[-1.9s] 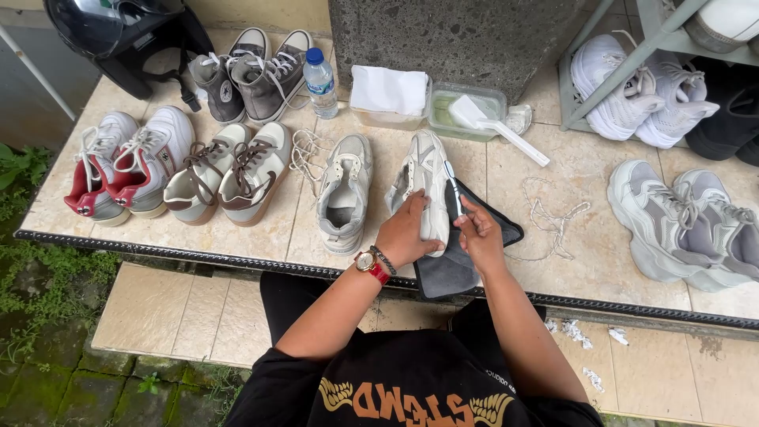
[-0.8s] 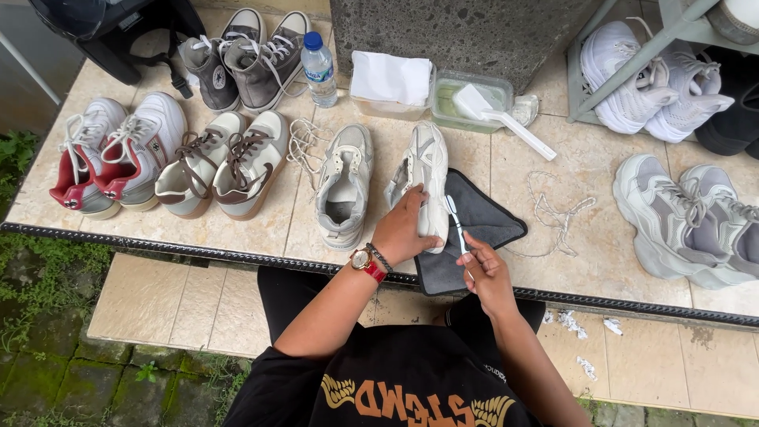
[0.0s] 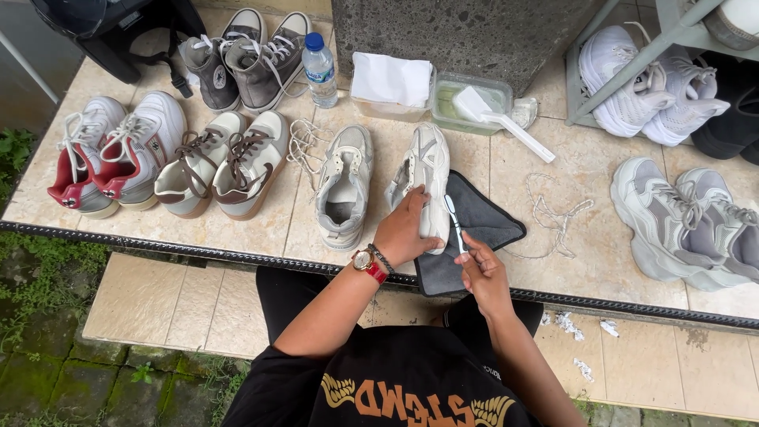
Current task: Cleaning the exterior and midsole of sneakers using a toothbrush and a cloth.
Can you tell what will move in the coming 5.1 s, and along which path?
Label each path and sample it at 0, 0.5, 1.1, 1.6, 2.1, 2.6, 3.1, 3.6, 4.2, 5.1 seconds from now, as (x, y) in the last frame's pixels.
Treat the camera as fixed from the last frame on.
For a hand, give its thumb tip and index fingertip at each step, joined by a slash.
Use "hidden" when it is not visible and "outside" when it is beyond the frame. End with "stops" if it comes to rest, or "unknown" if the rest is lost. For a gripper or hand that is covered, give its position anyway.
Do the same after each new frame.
white and blue toothbrush: (457, 228) (455, 201) (458, 171) (460, 192) (462, 225) (456, 212) (455, 201) (456, 214) (461, 234) (478, 260)
right hand: (465, 255)/(465, 233) (462, 225)/(463, 204) (467, 193)/(464, 173) (468, 215)/(467, 195) (471, 253)/(471, 230) (463, 238)/(463, 216) (461, 223)/(462, 203) (461, 236)/(461, 216) (467, 254)/(466, 235) (482, 290)/(485, 263)

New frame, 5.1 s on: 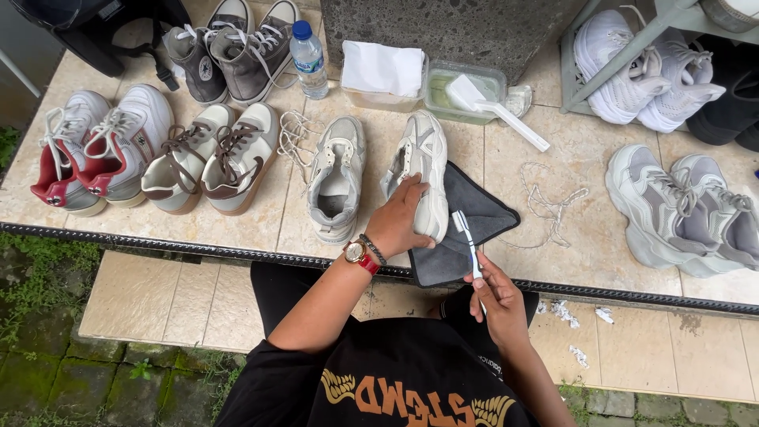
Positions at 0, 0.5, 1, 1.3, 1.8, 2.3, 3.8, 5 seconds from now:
white and blue toothbrush: (472, 250) (449, 210) (448, 210) (456, 223) (445, 200) (451, 230) (448, 206) (445, 204)
right hand: (477, 280)/(479, 253) (455, 240)/(458, 216) (453, 238)/(457, 214) (459, 255)/(464, 228) (450, 228)/(454, 203) (453, 259)/(458, 232) (452, 235)/(456, 209) (450, 233)/(455, 207)

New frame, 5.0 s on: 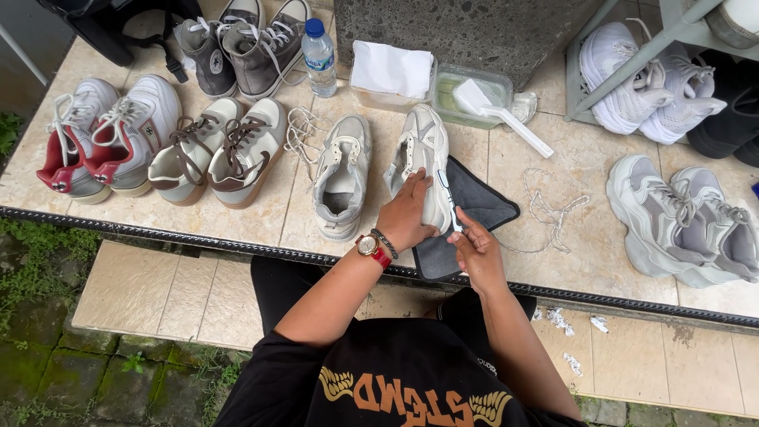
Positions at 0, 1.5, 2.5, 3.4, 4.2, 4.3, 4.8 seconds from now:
white and blue toothbrush: (451, 205) (457, 226) (467, 247) (457, 217) (462, 219) (464, 238) (460, 213)
left hand: (436, 234)/(430, 181) (437, 235)/(431, 182) (439, 235)/(433, 182) (442, 225)/(439, 183) stops
right hand: (455, 235)/(460, 209) (459, 256)/(465, 231) (476, 276)/(475, 252) (465, 242)/(466, 218) (469, 249)/(471, 224) (470, 269)/(472, 243) (467, 241)/(470, 216)

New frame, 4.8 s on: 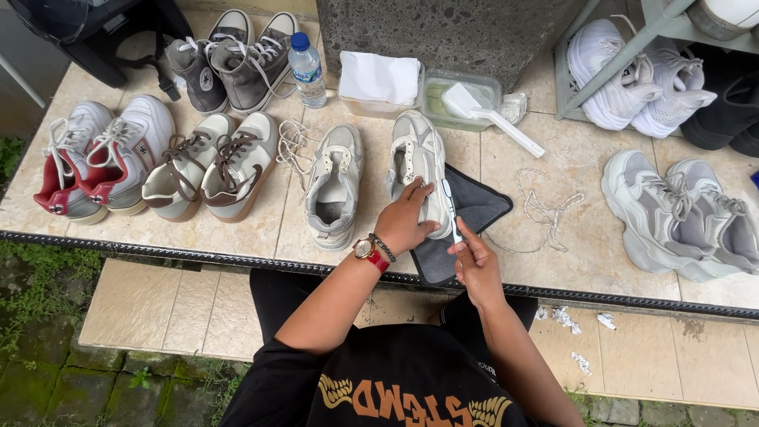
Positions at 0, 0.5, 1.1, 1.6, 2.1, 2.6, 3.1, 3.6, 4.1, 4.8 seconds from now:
white and blue toothbrush: (453, 217) (452, 209) (453, 219) (465, 250) (454, 241) (455, 247) (452, 224) (454, 215) (458, 242) (455, 236)
left hand: (438, 226)/(431, 187) (438, 225)/(433, 187) (438, 225)/(433, 188) (433, 226)/(432, 188) (434, 226)/(427, 209) stops
right hand: (461, 245)/(463, 220) (461, 235)/(461, 211) (462, 246)/(463, 222) (474, 278)/(471, 251) (464, 269)/(462, 248) (463, 278)/(461, 258) (461, 252)/(458, 232) (462, 241)/(460, 221) (468, 273)/(465, 252) (463, 264)/(461, 243)

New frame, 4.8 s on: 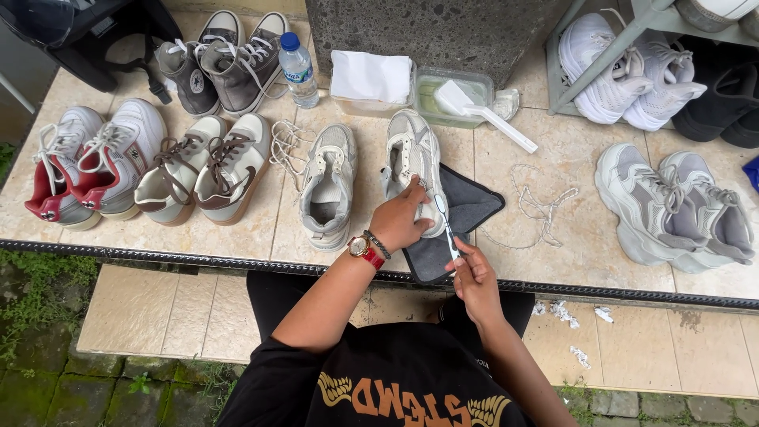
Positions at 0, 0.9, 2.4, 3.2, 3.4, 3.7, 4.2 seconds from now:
white and blue toothbrush: (449, 232) (448, 218) (444, 222) (446, 246) (452, 267) (458, 263) (449, 210)
left hand: (432, 225)/(425, 206) (431, 223)/(424, 204) (427, 220)/(424, 201) (425, 214)/(416, 174) (426, 214)/(416, 174) (424, 217)/(417, 179) (426, 223)/(422, 195)
right hand: (459, 260)/(457, 239) (458, 244)/(455, 224) (452, 248)/(452, 225) (450, 276)/(452, 251) (457, 294)/(456, 269) (459, 291)/(466, 263) (456, 239)/(458, 214)

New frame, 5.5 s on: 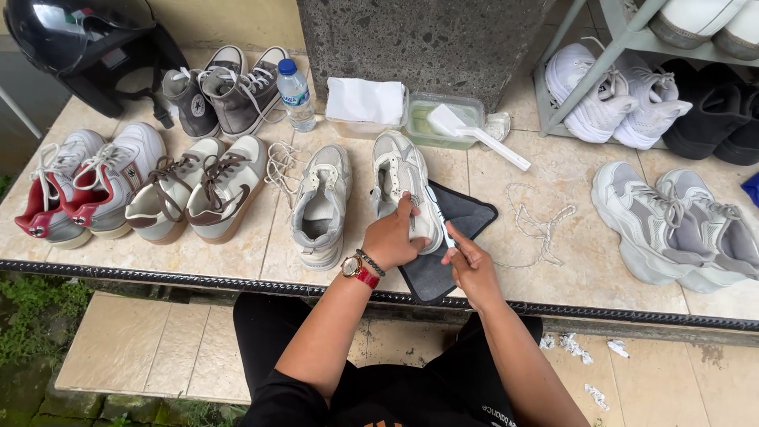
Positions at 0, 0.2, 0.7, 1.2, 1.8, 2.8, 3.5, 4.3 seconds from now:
white and blue toothbrush: (442, 222) (449, 250) (440, 224) (441, 240) (449, 248) (443, 230) (441, 226) (444, 250)
left hand: (428, 241)/(411, 195) (427, 241)/(410, 195) (431, 245)/(416, 217) (431, 245)/(419, 217) (428, 246)/(416, 219) (424, 244)/(410, 198) (430, 244)/(415, 202) (429, 254)/(417, 206)
right hand: (451, 250)/(449, 224) (457, 285)/(458, 258) (450, 256)/(450, 230) (452, 274)/(451, 247) (458, 282)/(459, 255) (452, 262)/(452, 236) (451, 258)/(450, 232) (451, 285)/(453, 257)

